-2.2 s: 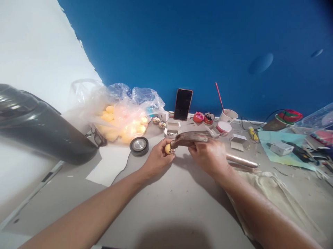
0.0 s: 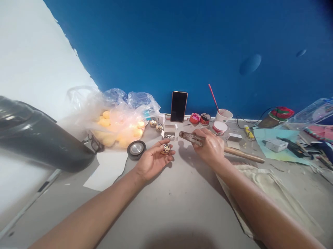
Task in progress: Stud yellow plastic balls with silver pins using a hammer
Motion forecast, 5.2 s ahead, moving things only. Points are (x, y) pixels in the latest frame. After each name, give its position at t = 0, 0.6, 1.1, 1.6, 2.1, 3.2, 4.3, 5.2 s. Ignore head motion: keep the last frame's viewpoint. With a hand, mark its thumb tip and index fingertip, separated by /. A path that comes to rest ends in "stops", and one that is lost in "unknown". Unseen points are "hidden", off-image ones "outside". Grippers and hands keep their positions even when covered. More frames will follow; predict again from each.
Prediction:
yellow ball partly studded with silver pins: (165, 149) (166, 147) (169, 147) (163, 151) hidden (170, 143) (170, 150) (170, 150)
left hand: (167, 146)/(169, 141) (169, 146)/(171, 140) (167, 144)/(168, 145) (167, 148)/(167, 146) (180, 115)/(176, 107) (179, 148)/(177, 141) (177, 154)/(177, 149) (177, 154)/(177, 150)
right hand: (196, 139)/(194, 137) (190, 146)/(191, 144) (190, 141)/(187, 139) (191, 134)/(187, 129) (184, 116)/(181, 108) (185, 118)/(183, 120) unknown

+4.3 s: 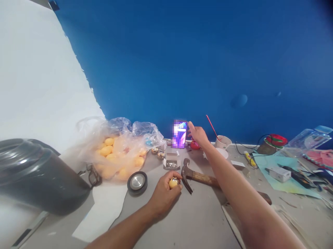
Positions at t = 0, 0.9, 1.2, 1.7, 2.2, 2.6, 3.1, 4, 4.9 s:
yellow ball partly studded with silver pins: (174, 183) (175, 183) (174, 183) (175, 183) (174, 180) (171, 180) (174, 188) (182, 185) (184, 181)
left hand: (182, 188)/(182, 181) (181, 188)/(182, 183) (181, 188)/(182, 183) (181, 189)/(183, 184) (179, 186)/(180, 174) (183, 179)/(178, 181) (186, 187)/(180, 192) (190, 190)/(184, 173) (185, 182)/(189, 176)

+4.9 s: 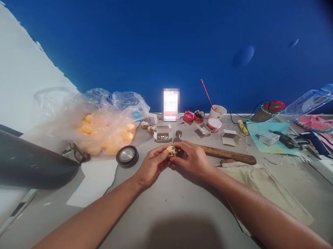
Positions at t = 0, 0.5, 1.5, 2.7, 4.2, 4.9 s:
yellow ball partly studded with silver pins: (172, 151) (171, 152) (164, 150) (165, 149) (161, 156) (166, 149)
left hand: (173, 152)/(178, 146) (174, 153)/(178, 150) (162, 142)/(169, 147) (163, 143)/(168, 149) (164, 143)/(168, 150) (170, 153)/(170, 141)
right hand: (173, 157)/(170, 149) (172, 158)/(169, 153) (183, 140)/(181, 140) (164, 137)/(164, 136) (170, 147)/(168, 150) (173, 145)/(174, 144)

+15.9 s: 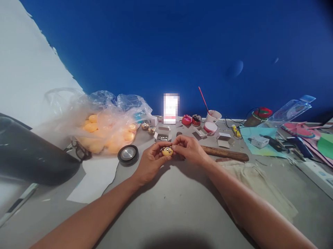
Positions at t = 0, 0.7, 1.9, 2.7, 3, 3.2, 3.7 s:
claw hammer with wooden handle: (211, 151) (210, 151) (204, 148) (202, 150) (203, 150) (202, 146) (206, 148)
yellow ball partly studded with silver pins: (167, 151) (157, 151) (160, 149) stops
left hand: (174, 157)/(172, 146) (159, 151)/(162, 147) (169, 154)/(166, 144) (168, 155)/(168, 149) stops
right hand: (172, 148)/(175, 148) (186, 148)/(187, 145) (175, 147)/(177, 143) (175, 146)/(175, 142) (176, 146)/(176, 143) (176, 145)/(177, 142) (176, 146)/(179, 144)

